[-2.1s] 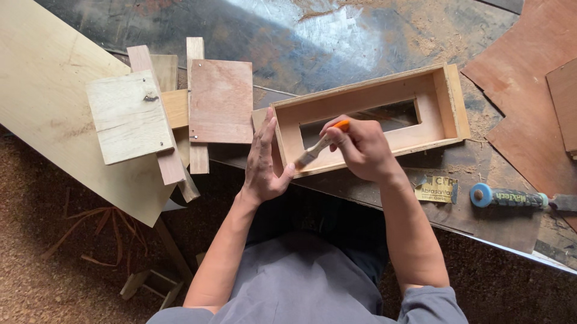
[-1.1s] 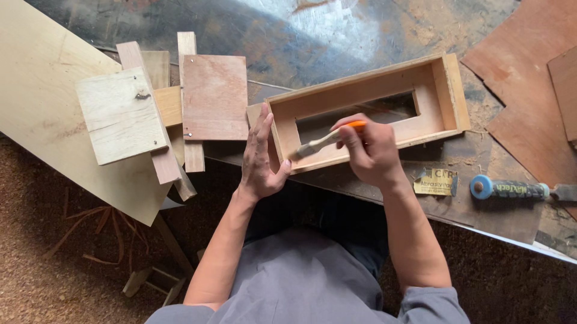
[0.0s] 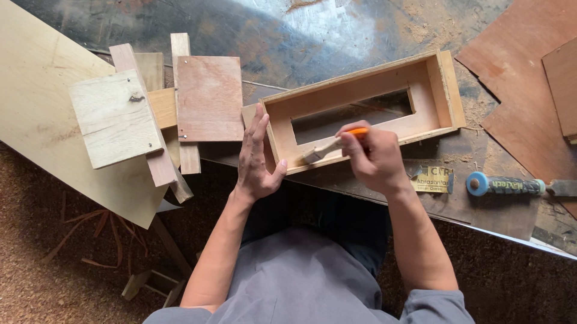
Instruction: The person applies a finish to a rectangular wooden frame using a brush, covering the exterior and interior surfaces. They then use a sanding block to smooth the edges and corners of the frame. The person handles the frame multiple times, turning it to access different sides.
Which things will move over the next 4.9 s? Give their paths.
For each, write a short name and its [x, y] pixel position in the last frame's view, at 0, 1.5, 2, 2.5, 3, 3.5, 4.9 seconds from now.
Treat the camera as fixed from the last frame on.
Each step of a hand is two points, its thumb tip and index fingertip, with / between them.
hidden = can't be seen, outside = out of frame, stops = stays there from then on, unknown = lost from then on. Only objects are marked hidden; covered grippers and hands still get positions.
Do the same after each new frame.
paintbrush with orange-tipped handle: [332, 146] [319, 97] [443, 67] [460, 73] [433, 153] [477, 172] [483, 127]
left hand: [283, 161]/[266, 115] [304, 174]/[244, 117] [302, 171]/[250, 115] [303, 172]/[255, 113] [303, 172]/[258, 114] stops
right hand: [340, 135]/[337, 132] [336, 98]/[337, 90] [447, 73]/[451, 69] [481, 86]/[473, 80] [464, 154]/[453, 152] [488, 188]/[475, 187] [524, 134]/[506, 132]

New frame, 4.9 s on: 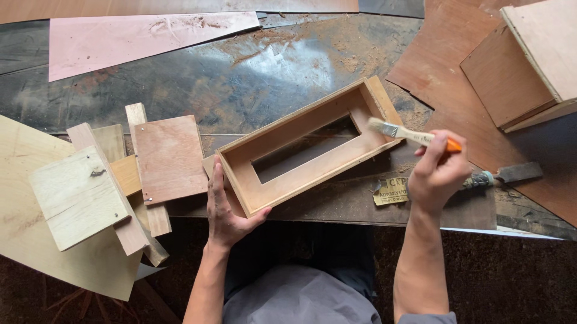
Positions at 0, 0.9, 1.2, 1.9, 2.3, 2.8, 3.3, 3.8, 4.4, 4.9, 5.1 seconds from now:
paintbrush with orange-tipped handle: [415, 136] [404, 106] [398, 100] [398, 163] [279, 229] [258, 233] [243, 229] [227, 222] [243, 203] [413, 140] [407, 139]
left hand: [270, 208]/[217, 164] [270, 209]/[216, 165] [271, 209]/[217, 165] [274, 210]/[219, 163] [275, 211]/[217, 162] [273, 212]/[214, 167] [273, 213]/[210, 167] [267, 205]/[206, 169] [273, 211]/[211, 174] [276, 209]/[215, 167] [276, 208]/[216, 164]
right hand: [446, 136]/[434, 137] [441, 104]/[429, 108] [435, 96]/[424, 98] [418, 175]/[417, 175] [295, 247]/[300, 237] [280, 247]/[282, 238] [258, 234]/[262, 223] [248, 230]/[249, 219] [271, 216]/[272, 204] [413, 163]/[423, 148] [399, 171]/[417, 156]

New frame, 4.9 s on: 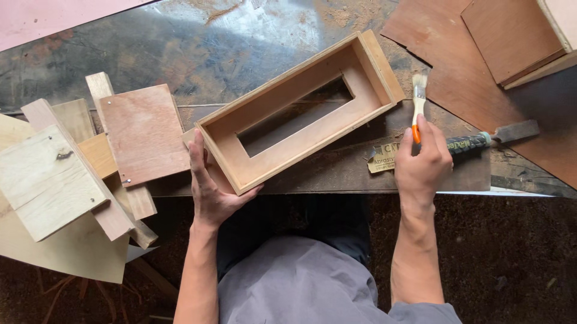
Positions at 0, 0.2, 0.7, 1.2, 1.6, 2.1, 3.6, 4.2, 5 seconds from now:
paintbrush with orange-tipped handle: [418, 107] [412, 108] [407, 120] stops
small yellow-backed sandpaper piece: [383, 157] [383, 157] [385, 155] [327, 141] [347, 137] [403, 100] [384, 112] [294, 164] [281, 177]
left hand: [263, 185]/[190, 144] [263, 184]/[191, 142] [264, 186]/[192, 144] [260, 184]/[237, 162] [261, 186]/[234, 169] stops
right hand: [409, 128]/[420, 113] [394, 138]/[413, 121] [380, 173]/[378, 160] [322, 159]/[307, 149] [337, 151]/[324, 139] [398, 109]/[383, 103] [382, 124]/[367, 112] [296, 182]/[272, 175] [284, 189]/[260, 188]

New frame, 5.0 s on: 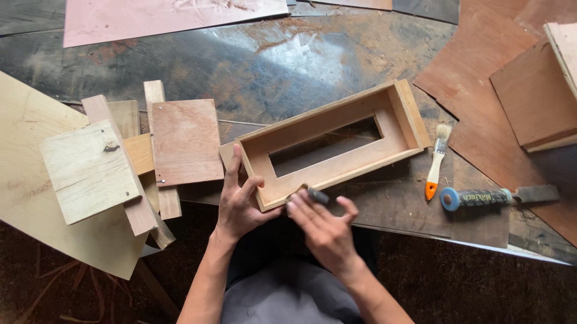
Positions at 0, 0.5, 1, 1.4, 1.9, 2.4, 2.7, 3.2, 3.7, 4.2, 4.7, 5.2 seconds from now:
small yellow-backed sandpaper piece: [308, 197] [381, 169] [282, 203] [364, 155] [345, 174] [324, 186] [391, 153] [300, 194] [410, 163] [293, 194] [328, 177] [390, 163]
left hand: [282, 206]/[261, 183] [287, 208]/[261, 168] [280, 198]/[221, 162] [287, 206]/[220, 159] [288, 207]/[242, 153] stops
right hand: [308, 209]/[287, 204] [375, 186]/[364, 164] [278, 222]/[261, 207] [366, 172]/[345, 164] [353, 191]/[332, 182] [326, 202]/[306, 193] [397, 173]/[377, 156] [304, 214]/[286, 206] [424, 167]/[411, 156] [299, 215]/[281, 203] [329, 196]/[310, 183] [384, 174]/[367, 162]

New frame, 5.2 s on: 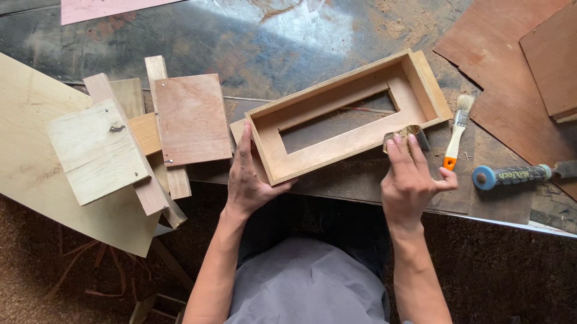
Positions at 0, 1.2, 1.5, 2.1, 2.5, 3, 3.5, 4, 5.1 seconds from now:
small yellow-backed sandpaper piece: [405, 139] [336, 150] [389, 140] [429, 48] [324, 83] [315, 95] [305, 101] [316, 88] [373, 58]
left hand: [298, 182]/[246, 127] [296, 181]/[242, 126] [297, 180]/[241, 126] [296, 183]/[246, 125] [294, 183]/[270, 154] [299, 186]/[274, 164] stops
right hand: [397, 150]/[380, 138] [344, 168]/[319, 158] [388, 158]/[368, 141] [410, 61]/[394, 58] [329, 91]/[309, 88] [319, 112]/[302, 104] [305, 117]/[290, 107] [316, 101]/[297, 100] [369, 70]/[350, 66]

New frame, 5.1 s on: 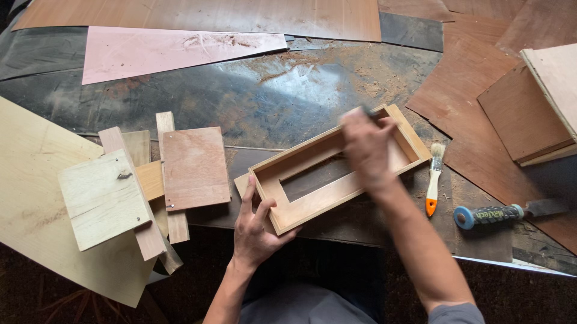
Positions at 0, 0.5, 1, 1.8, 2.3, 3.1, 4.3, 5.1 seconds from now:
small yellow-backed sandpaper piece: [362, 113] [286, 149] [316, 140] [309, 137] [301, 148] [300, 140] [315, 132] [360, 112]
left hand: [301, 228]/[275, 204] [301, 227]/[275, 202] [301, 226]/[276, 203] [298, 224]/[273, 201] [302, 226]/[269, 194] [301, 227]/[248, 183] stops
right hand: [360, 123]/[343, 119] [295, 160]/[275, 157] [321, 157]/[303, 150] [300, 149]/[291, 143] [289, 157]/[281, 147] [297, 156]/[287, 148] [320, 143]/[309, 141] [348, 123]/[340, 116]

